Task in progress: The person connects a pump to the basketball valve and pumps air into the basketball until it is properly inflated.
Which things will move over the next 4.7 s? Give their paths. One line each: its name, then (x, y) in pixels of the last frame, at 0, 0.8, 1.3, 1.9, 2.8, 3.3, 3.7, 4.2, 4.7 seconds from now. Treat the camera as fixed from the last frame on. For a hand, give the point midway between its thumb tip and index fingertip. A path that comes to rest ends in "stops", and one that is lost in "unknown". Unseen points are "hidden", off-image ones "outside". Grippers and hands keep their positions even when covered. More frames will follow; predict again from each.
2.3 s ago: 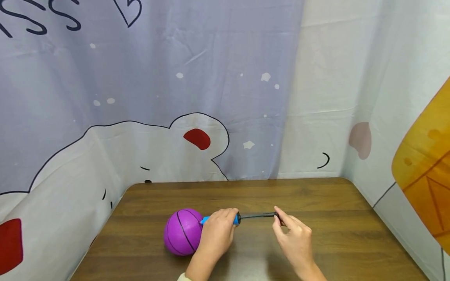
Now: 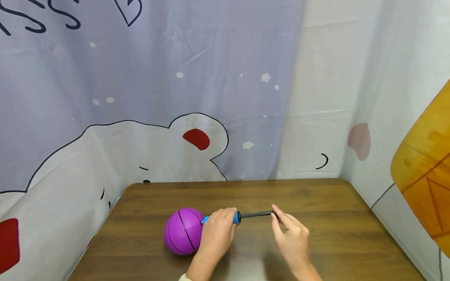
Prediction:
right hand: (269, 209) (269, 210) (261, 212) (255, 214) (255, 215) (267, 212) (274, 208) (251, 216) (267, 212)

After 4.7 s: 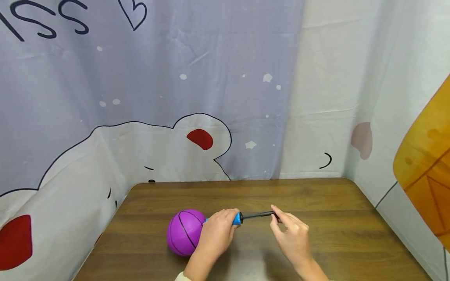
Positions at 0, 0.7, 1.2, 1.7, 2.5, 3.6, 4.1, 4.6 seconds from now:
right hand: (269, 210) (259, 211) (265, 209) (272, 206) (261, 213) (255, 215) (276, 204) (254, 213)

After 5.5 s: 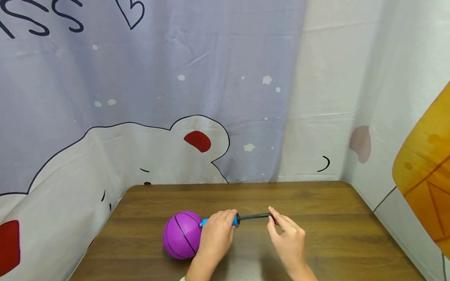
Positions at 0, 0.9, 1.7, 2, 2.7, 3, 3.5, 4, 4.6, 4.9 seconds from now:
right hand: (267, 211) (275, 210) (251, 218) (265, 212) (251, 217) (259, 213) (273, 206) (251, 217) (272, 208) (251, 218)

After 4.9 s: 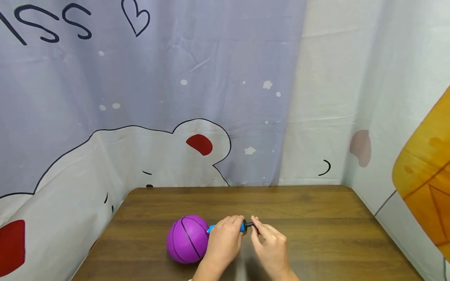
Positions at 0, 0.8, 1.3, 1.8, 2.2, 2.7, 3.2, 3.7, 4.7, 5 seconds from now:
left hand: (240, 223) (233, 219) (242, 224) (240, 225) (241, 226) (240, 227) (220, 227) (210, 231) stops
right hand: (251, 219) (273, 212) (251, 222) (248, 223) (249, 224) (252, 224) (254, 224) (255, 222) (245, 225) (243, 226)

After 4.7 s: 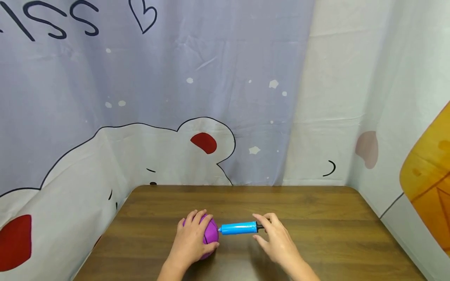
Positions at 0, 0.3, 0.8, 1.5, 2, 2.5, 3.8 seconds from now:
blue hand pump with black plunger: (245, 228) (244, 227) (244, 222) (247, 224) (251, 224) (253, 225) (300, 234)
right hand: (250, 224) (247, 226) (240, 220) (236, 223) (242, 223) (245, 224) (290, 228)

